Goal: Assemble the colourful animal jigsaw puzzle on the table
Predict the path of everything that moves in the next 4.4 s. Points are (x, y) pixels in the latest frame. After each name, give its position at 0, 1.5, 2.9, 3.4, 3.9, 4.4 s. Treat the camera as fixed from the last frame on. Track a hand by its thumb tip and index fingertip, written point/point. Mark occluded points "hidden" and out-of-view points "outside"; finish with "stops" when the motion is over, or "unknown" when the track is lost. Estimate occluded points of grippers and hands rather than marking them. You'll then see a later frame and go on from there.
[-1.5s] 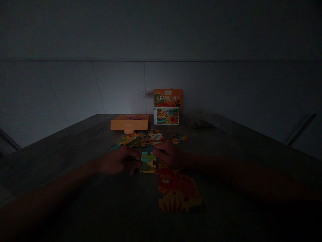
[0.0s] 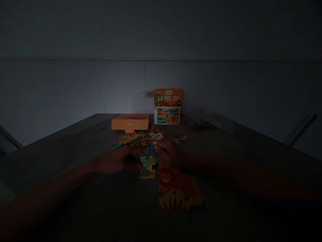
green, yellow and blue puzzle piece: (147, 167) (122, 157) hidden hidden hidden hidden
assembled lion and elephant puzzle section: (175, 179) (175, 179) (175, 179) (180, 184) (183, 186) (182, 186)
left hand: (143, 167)/(144, 166) (120, 164)/(125, 158) (139, 159)/(146, 150) (141, 164)/(149, 163) (143, 160)/(149, 148) (140, 155)/(141, 146)
right hand: (155, 148)/(161, 156) (161, 138)/(159, 134) (158, 144)/(154, 139) (156, 147)/(156, 145) (156, 146)/(160, 143) (156, 148)/(158, 146)

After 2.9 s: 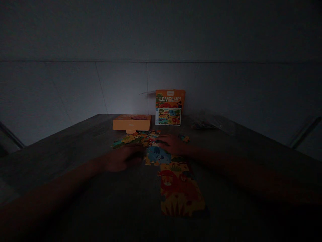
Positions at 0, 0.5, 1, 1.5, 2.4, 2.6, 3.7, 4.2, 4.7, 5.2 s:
assembled lion and elephant puzzle section: (176, 183) (182, 187) stops
orange puzzle piece with dark markings: hidden hidden hidden hidden (142, 144) (142, 145) (143, 153) (154, 178) (156, 182) (142, 167)
left hand: (141, 160)/(147, 151) (142, 166)/(150, 164) (144, 161)/(150, 149) (142, 156)/(142, 147) (138, 155)/(140, 151) (138, 153)/(139, 144) (136, 159)/(142, 143) (144, 186)/(156, 176) (146, 191)/(156, 178) (130, 172)/(146, 160)
right hand: (159, 145)/(155, 141) (157, 149)/(157, 146) (157, 147)/(162, 145) (157, 149)/(159, 147) (157, 150)/(159, 144) stops

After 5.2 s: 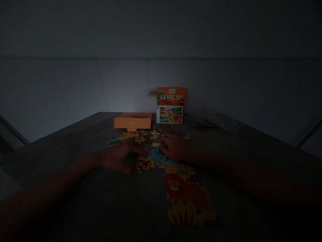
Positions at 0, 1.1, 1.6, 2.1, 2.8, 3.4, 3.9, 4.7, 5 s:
orange puzzle piece with dark markings: (143, 164) (131, 156) stops
yellow puzzle piece with green bush: hidden hidden hidden hidden (148, 143) (156, 204) (156, 208) stops
left hand: (131, 170)/(148, 158) (131, 138)/(129, 135) (128, 140)/(126, 138) unknown
right hand: (160, 146)/(161, 143) (160, 146)/(161, 144) (160, 146)/(161, 143) (160, 146)/(162, 144) (158, 147)/(154, 134) (163, 145)/(155, 140) stops

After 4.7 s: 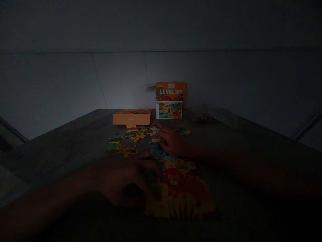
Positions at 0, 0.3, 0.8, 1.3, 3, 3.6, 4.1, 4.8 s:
yellow puzzle piece with small grass tufts: hidden hidden hidden hidden hidden hidden (131, 133) (149, 139)
left hand: (142, 206)/(159, 205) (142, 203)/(160, 204) (140, 203)/(160, 205) (141, 203)/(161, 204) (139, 140)/(133, 135) (140, 142)/(142, 139) (137, 139)/(134, 141) (143, 137)/(141, 137)
right hand: (161, 142)/(155, 136) (161, 142)/(155, 136) (161, 142)/(155, 136) (161, 142)/(155, 136) (159, 146)/(162, 148) (162, 142)/(163, 143) (161, 143)/(163, 143) (155, 147)/(155, 134)

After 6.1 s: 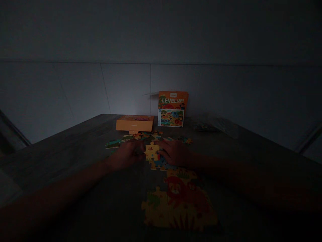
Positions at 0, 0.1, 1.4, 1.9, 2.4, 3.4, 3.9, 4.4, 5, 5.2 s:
yellow puzzle piece with small grass tufts: (152, 151) (152, 151) (151, 150) (156, 173) (159, 179) stops
left hand: (142, 155)/(143, 153) (142, 155)/(143, 153) (142, 154)/(142, 152) (145, 175)/(145, 172) (147, 183)/(148, 179) (149, 184)/(149, 181) stops
right hand: (159, 152)/(155, 143) (159, 152)/(155, 143) (160, 148)/(156, 142) stops

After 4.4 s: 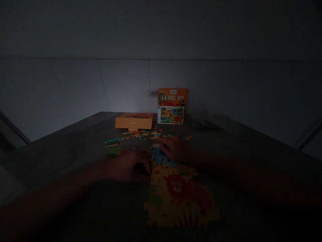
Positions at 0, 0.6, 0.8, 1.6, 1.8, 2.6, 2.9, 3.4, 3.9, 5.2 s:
left hand: (150, 181)/(149, 179) (150, 180)/(149, 178) (150, 180)/(149, 177) (150, 180)/(149, 178) (149, 181)/(149, 177) (150, 181)/(150, 178) (150, 181)/(150, 178) (150, 180)/(150, 179) (152, 181)/(154, 179) (131, 155)/(124, 149)
right hand: (161, 146)/(156, 141) (161, 146)/(156, 141) (161, 146)/(156, 142) (162, 171)/(173, 163) (162, 171)/(172, 163) (162, 171)/(173, 163) (162, 170)/(173, 163) (163, 170)/(173, 163) (163, 171)/(173, 164) (160, 156)/(169, 159)

